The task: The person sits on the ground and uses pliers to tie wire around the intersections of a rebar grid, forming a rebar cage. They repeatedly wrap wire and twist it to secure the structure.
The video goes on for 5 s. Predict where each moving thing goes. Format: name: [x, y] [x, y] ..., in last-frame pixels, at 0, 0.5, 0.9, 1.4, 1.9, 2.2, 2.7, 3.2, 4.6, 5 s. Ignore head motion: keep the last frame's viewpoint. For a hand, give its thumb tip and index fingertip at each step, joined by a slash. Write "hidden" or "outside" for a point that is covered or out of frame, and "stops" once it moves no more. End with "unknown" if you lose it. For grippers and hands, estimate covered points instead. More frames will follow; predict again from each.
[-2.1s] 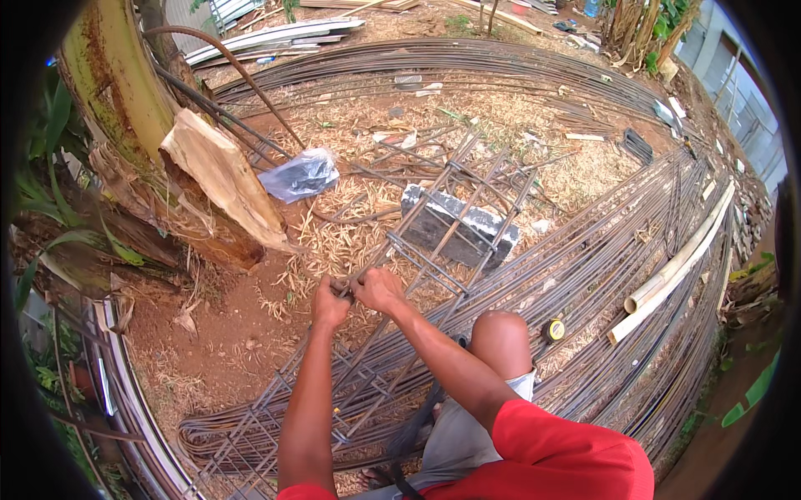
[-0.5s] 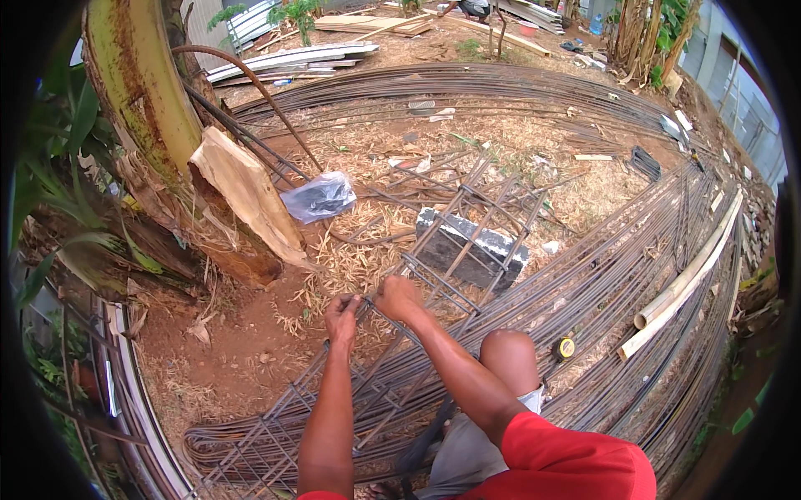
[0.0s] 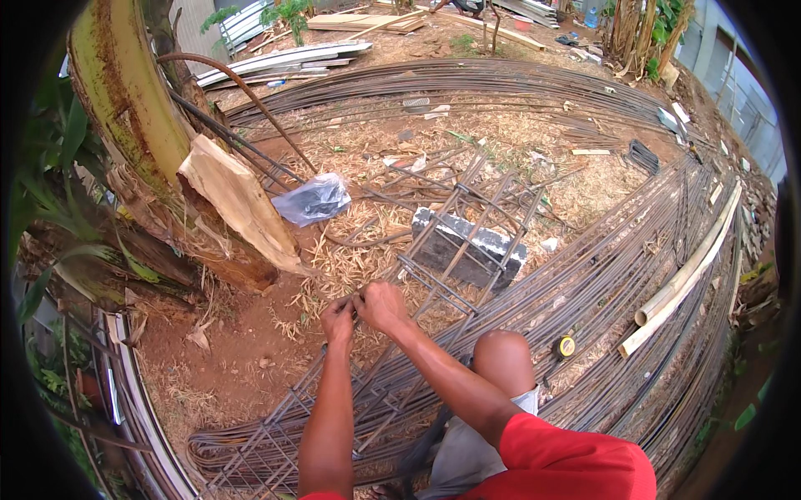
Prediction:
black-handled pliers: hidden hidden hidden hidden hidden hidden hidden hidden [370, 279] [334, 242]
thin strand of tie wire: [354, 301] [349, 304] [355, 300] [361, 298] [358, 297] [360, 295] [355, 298] [374, 314] [384, 292] [377, 291]
left hand: [352, 297]/[352, 294] [356, 301]/[357, 300] [357, 299]/[356, 293] [357, 298]/[356, 294] [359, 286]/[360, 288] [360, 282]/[359, 285] [337, 290]/[343, 288] [373, 298]/[370, 307] [390, 297]/[378, 304] [389, 298]/[378, 309]
right hand: [357, 297]/[366, 298] [350, 302]/[360, 299] [353, 298]/[362, 283] [368, 291]/[370, 290] [363, 305]/[362, 299] [365, 301]/[364, 297] [360, 297]/[361, 289] [376, 349]/[377, 338] [349, 248]/[357, 256] [308, 234]/[315, 218]

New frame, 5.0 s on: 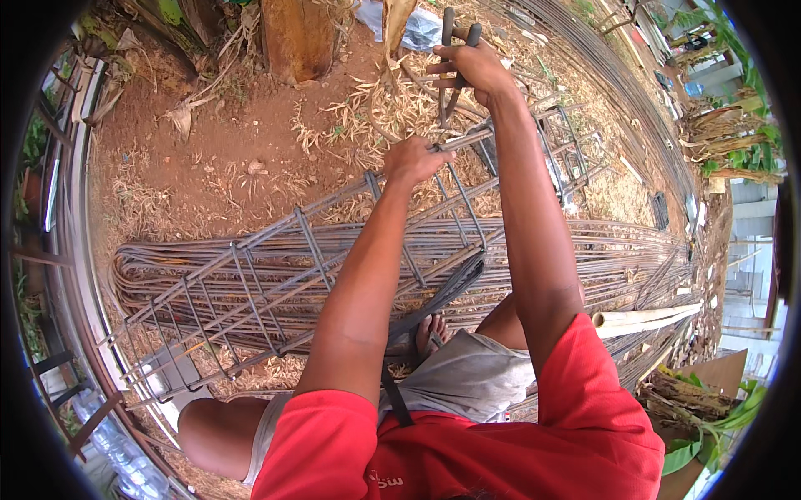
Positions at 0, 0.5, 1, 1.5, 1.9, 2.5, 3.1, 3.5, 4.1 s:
black-handled pliers: [453, 71] [441, 86] [437, 87] [475, 128] [470, 145] [481, 121] [488, 108] [514, 135] [511, 72]
left hand: [455, 159]/[429, 163] [453, 160]/[429, 163] [452, 156]/[426, 158] [456, 172]/[427, 165] [459, 164]/[421, 145] [490, 125]/[477, 126] [488, 140]/[475, 135] [491, 146]/[480, 136] [490, 97]/[482, 102]
right hand: [438, 45]/[443, 37] [423, 62]/[425, 67] [417, 60]/[421, 55] [478, 93]/[477, 102] [498, 114]/[496, 120] [496, 80]/[491, 71] [492, 49]/[484, 66] [535, 89]/[515, 106] [485, 40]/[481, 62]

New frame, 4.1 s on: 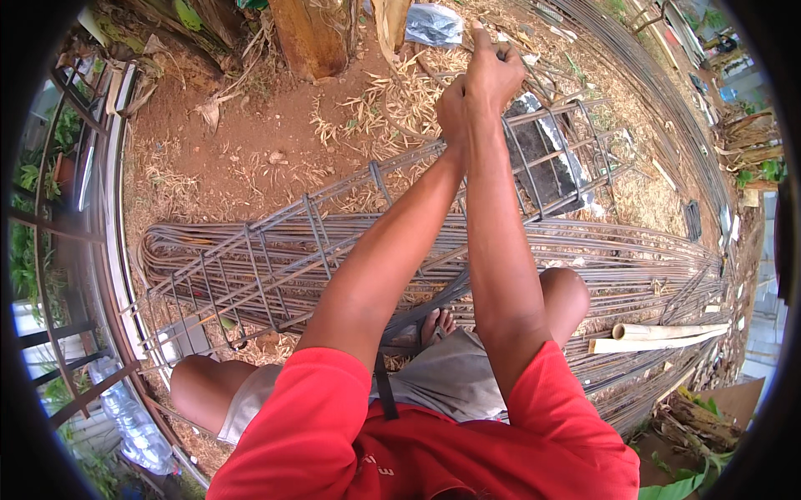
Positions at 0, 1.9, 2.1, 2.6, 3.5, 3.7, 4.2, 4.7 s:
black-handled pliers: [499, 56] [362, 266] [371, 261] [363, 289] [374, 353] [330, 343] stops
bundle of dark tie wire: [432, 302] [432, 302] [432, 302] [441, 308] [440, 318] [417, 303] [339, 312] [350, 312]
left hand: [494, 87]/[488, 93] [355, 243]/[392, 240] [345, 254]/[383, 245] [365, 269]/[392, 265] [383, 356]/[394, 312] [389, 311]/[396, 234] [397, 306]/[396, 256] [401, 312]/[404, 250]
right hand: [479, 29]/[478, 51] [473, 188]/[483, 210] [547, 221]/[537, 223] [462, 281]/[486, 292] [468, 289]/[480, 266] [427, 303]/[431, 272] [388, 292]/[406, 270] [374, 275]/[383, 275]

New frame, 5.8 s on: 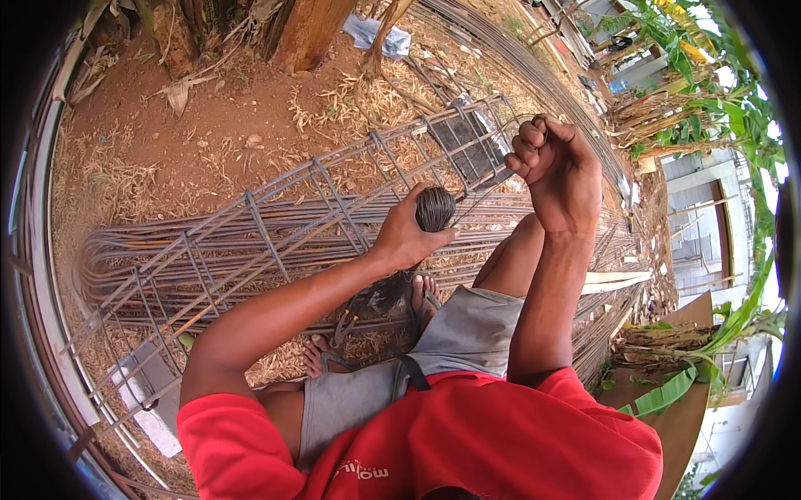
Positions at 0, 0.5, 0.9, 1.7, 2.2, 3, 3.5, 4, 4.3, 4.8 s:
bundle of dark tie wire: [425, 231] [425, 224] [392, 189] [556, 192] [490, 222] stops
thin strand of tie wire: [486, 185] [486, 167] [486, 154] [476, 152] [471, 150] [440, 174] [452, 204] [410, 172] [402, 179] [385, 185]
left hand: [455, 234]/[429, 192] [447, 220]/[431, 186] [444, 149]/[426, 153] [434, 251]/[450, 207] [466, 120]/[492, 187] [351, 39]/[366, 71] [384, 61]/[392, 111] [306, 43]/[359, 93] [336, 46]/[349, 104] [358, 90]/[355, 141]

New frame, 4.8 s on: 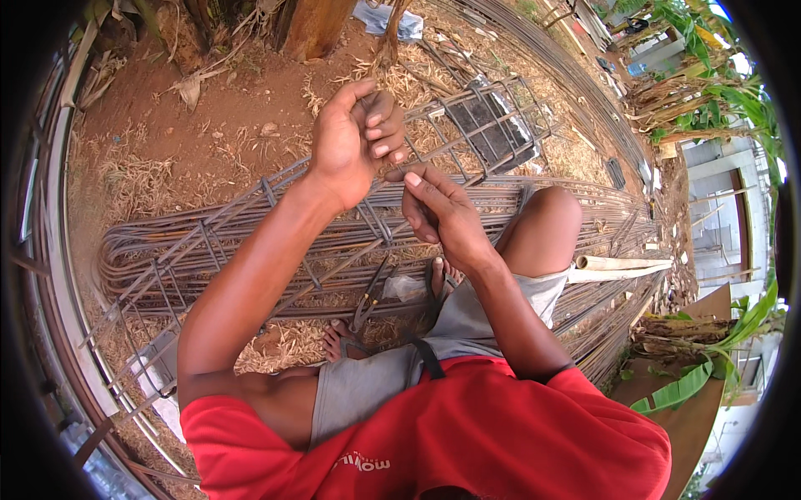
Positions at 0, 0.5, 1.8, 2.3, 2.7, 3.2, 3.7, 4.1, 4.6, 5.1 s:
thin strand of tie wire: [399, 166] [413, 158] [373, 194] [356, 190] [359, 187] [363, 180] [354, 193] [360, 189] [355, 182] [365, 192]
left hand: [366, 72]/[366, 123] [375, 62]/[378, 115] [358, 175]/[344, 199] [347, 180]/[343, 188] [352, 182]/[348, 190] [360, 177]/[357, 183] [351, 197]/[354, 190] [354, 191]/[353, 188] [352, 180]/[351, 186] [363, 173]/[356, 191]
right hand: [412, 174]/[392, 183] [424, 155]/[396, 162] [397, 202]/[396, 204] [363, 197]/[363, 204] [367, 191]/[368, 199] [377, 188]/[369, 194] [359, 193]/[356, 209] [358, 178]/[363, 183] [359, 185]/[363, 184] [369, 197]/[381, 218]

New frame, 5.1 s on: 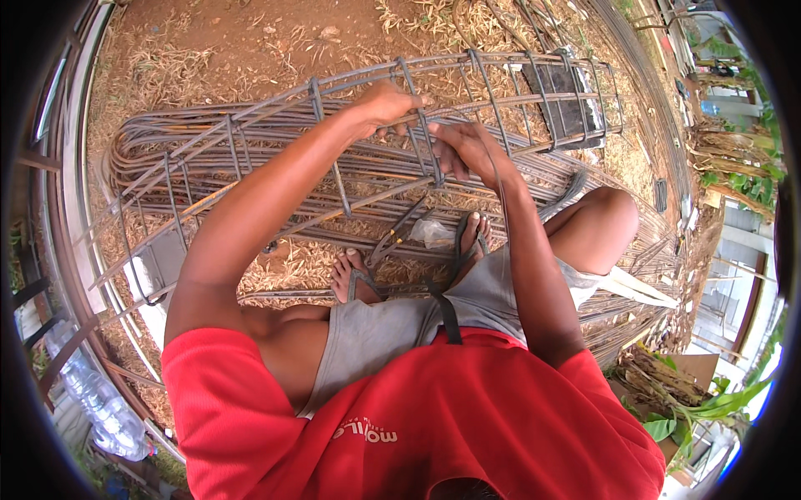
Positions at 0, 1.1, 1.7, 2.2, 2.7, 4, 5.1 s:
black-handled pliers: [397, 230] [423, 222] [482, 228] [529, 218] [516, 239] [476, 94] [508, 103]
left hand: [428, 102]/[414, 119] [423, 102]/[418, 117] [422, 104]/[415, 117] [423, 102]/[417, 118] [423, 104]/[418, 114] [426, 99]/[423, 118] [483, 146]/[478, 96]
right hand: [429, 128]/[436, 155] [414, 223]/[418, 224] [474, 216]/[473, 220] [528, 195]/[521, 189] [511, 240]/[517, 250] [475, 119]/[475, 58] [526, 72]/[518, 73]

